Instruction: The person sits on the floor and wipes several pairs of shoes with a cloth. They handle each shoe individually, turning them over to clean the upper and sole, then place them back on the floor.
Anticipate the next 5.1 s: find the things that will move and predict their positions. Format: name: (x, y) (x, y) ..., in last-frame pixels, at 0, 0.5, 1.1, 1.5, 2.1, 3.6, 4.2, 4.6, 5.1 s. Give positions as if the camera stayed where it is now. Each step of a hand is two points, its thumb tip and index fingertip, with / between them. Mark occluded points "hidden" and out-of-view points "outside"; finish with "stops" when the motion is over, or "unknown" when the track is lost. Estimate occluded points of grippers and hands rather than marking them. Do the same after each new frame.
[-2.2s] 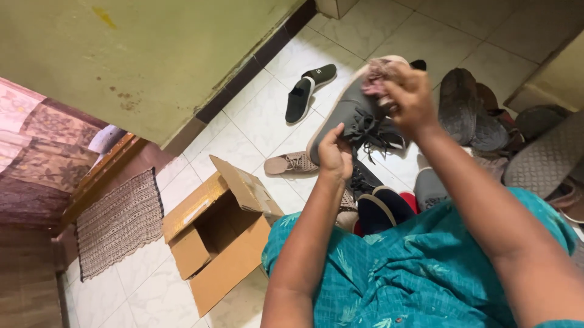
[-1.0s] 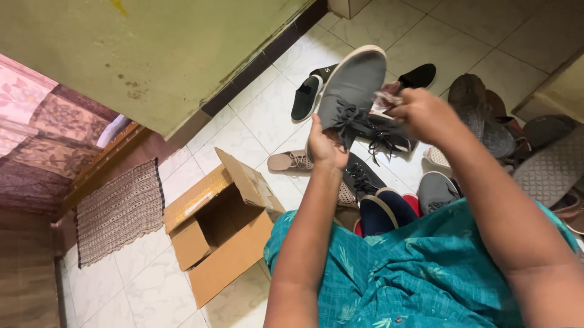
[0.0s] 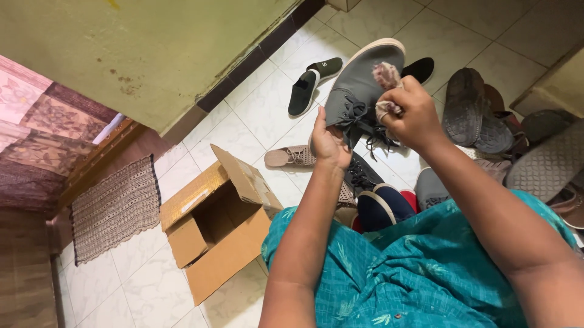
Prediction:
gray lace-up sneaker: (359, 91) (353, 93) (388, 97) (368, 119) (351, 118) (305, 111) (307, 111) (325, 112) (354, 132)
pink patterned cloth: (387, 87) (378, 102) (361, 111) (427, 61) (386, 72) (350, 113) (393, 98) (386, 89) (356, 104)
left hand: (319, 107)/(342, 100) (316, 110)/(339, 99) (357, 111)/(370, 101) (374, 126)/(379, 131) (367, 131)/(359, 110) (293, 117)/(290, 113) (285, 115)/(285, 112) (286, 97)/(296, 95) (359, 121)/(357, 109)
right hand: (382, 111)/(384, 102) (378, 126)/(382, 117) (367, 118)/(370, 106) (409, 80)/(409, 66) (390, 102)/(384, 78) (367, 142)/(345, 118) (406, 99)/(394, 89) (402, 90)/(401, 76) (355, 115)/(353, 94)

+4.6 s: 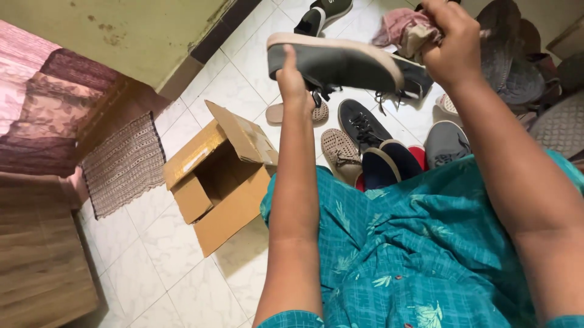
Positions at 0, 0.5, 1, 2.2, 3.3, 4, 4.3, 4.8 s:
gray lace-up sneaker: (334, 64) (366, 87) (360, 72) (353, 73) outside (386, 9) (347, 45) (361, 38)
pink patterned cloth: (406, 32) (369, 54) (459, 8) (394, 75) (437, 40) (389, 28) (438, 10) (386, 44)
left hand: (289, 49)/(300, 46) (373, 73)/(370, 59) (345, 75)/(356, 61) (350, 83)/(355, 82) (363, 71)/(366, 51) (321, 50)/(347, 34) (337, 57)/(333, 41) (350, 60)/(341, 35)
right hand: (425, 33)/(425, 14) (367, 67)/(365, 42) outside (385, 36)/(373, 46) (425, 29)/(437, 3) (392, 35)/(407, 15) (411, 20)/outside (403, 45)/(399, 8)

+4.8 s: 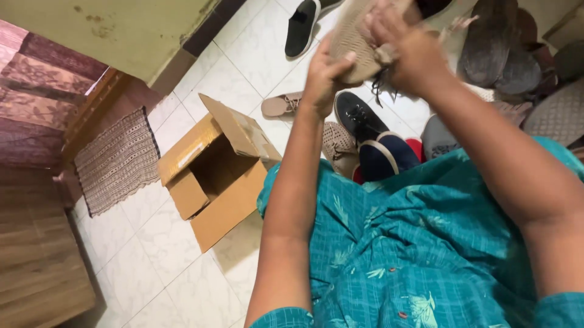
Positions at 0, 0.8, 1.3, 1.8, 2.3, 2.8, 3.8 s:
gray lace-up sneaker: (358, 35) (352, 38) (355, 47) (389, 3) outside (360, 6) (314, 29)
pink patterned cloth: (383, 41) (370, 58) (397, 41) (398, 84) (393, 63) (372, 63) (333, 90)
left hand: (346, 58)/(337, 32) (344, 53)/(338, 35) (319, 55)/(326, 51) (334, 54)/(350, 54) (362, 54)/(364, 42) (339, 44)/(334, 40) (303, 56)/(307, 48)
right hand: (401, 42)/(397, 4) (382, 78)/(362, 39) (403, 72)/(399, 21) (392, 34)/(393, 36) (381, 46)/(388, 44) (370, 67)/(370, 54) (356, 119)/(342, 108)

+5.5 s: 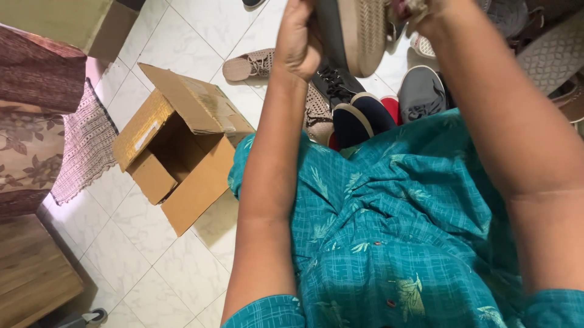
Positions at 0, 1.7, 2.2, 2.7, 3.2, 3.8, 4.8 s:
gray lace-up sneaker: (351, 32) (372, 73) (401, 100) (419, 123) stops
pink patterned cloth: (406, 11) (506, 35) (464, 51) (434, 62) (410, 71) (447, 43) (420, 71)
left hand: outside (360, 82)/(357, 81) (399, 115)/(391, 111) (450, 89)/(428, 74) (405, 54)/(424, 60) (408, 72)/(381, 48) (420, 60)/(440, 55)
right hand: outside (551, 29)/(564, 20) unknown

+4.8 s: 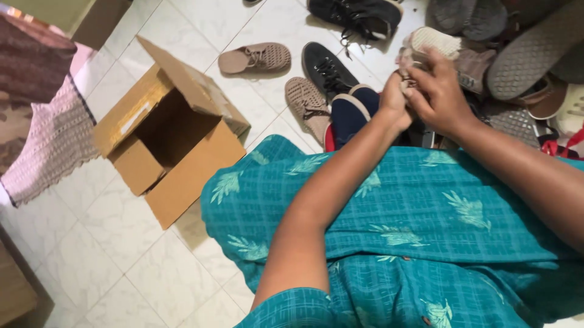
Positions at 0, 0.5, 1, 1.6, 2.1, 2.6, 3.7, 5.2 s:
pink patterned cloth: (409, 73) (426, 80) (414, 90) (420, 92) (417, 92) (435, 10) outside (359, 50)
black lace-up sneaker: (328, 72) (328, 72) (328, 72) (329, 51) (320, 41) outside (341, 85) (300, 50)
left hand: (406, 68)/(424, 64) (366, 52)/(380, 68) (350, 86)/(358, 89) (357, 71)/(369, 70) (351, 45)/(360, 42) (358, 26)/(359, 29) (285, 75)/(312, 60) (321, 63)/(329, 62)
right hand: (409, 91)/(409, 65) (430, 64)/(436, 63) (411, 85)/(417, 74) (417, 87)/(422, 78) (414, 79)/(417, 74) (442, 3)/outside outside (346, 83)/(350, 46)

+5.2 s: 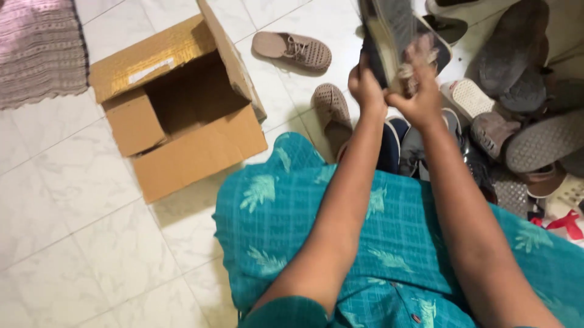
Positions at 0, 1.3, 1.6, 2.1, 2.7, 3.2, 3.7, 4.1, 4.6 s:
pink patterned cloth: (415, 66) (391, 82) (410, 33) (401, 66) (563, 22) outside (551, 35) (509, 38) (497, 44)
black lace-up sneaker: (391, 41) (363, 68) (380, 19) (368, 51) outside (580, 1) outside outside outside
left hand: (363, 62)/(370, 63) (377, 73)/(369, 74) (379, 46)/(369, 49) (385, 74)/(371, 75) (446, 58)/(446, 30) (481, 64)/(464, 42) outside outside outside
right hand: (385, 94)/(408, 57) (387, 77)/(393, 80) (397, 48)/(400, 47) (394, 73)/(393, 82) outside outside outside outside (531, 6)/outside

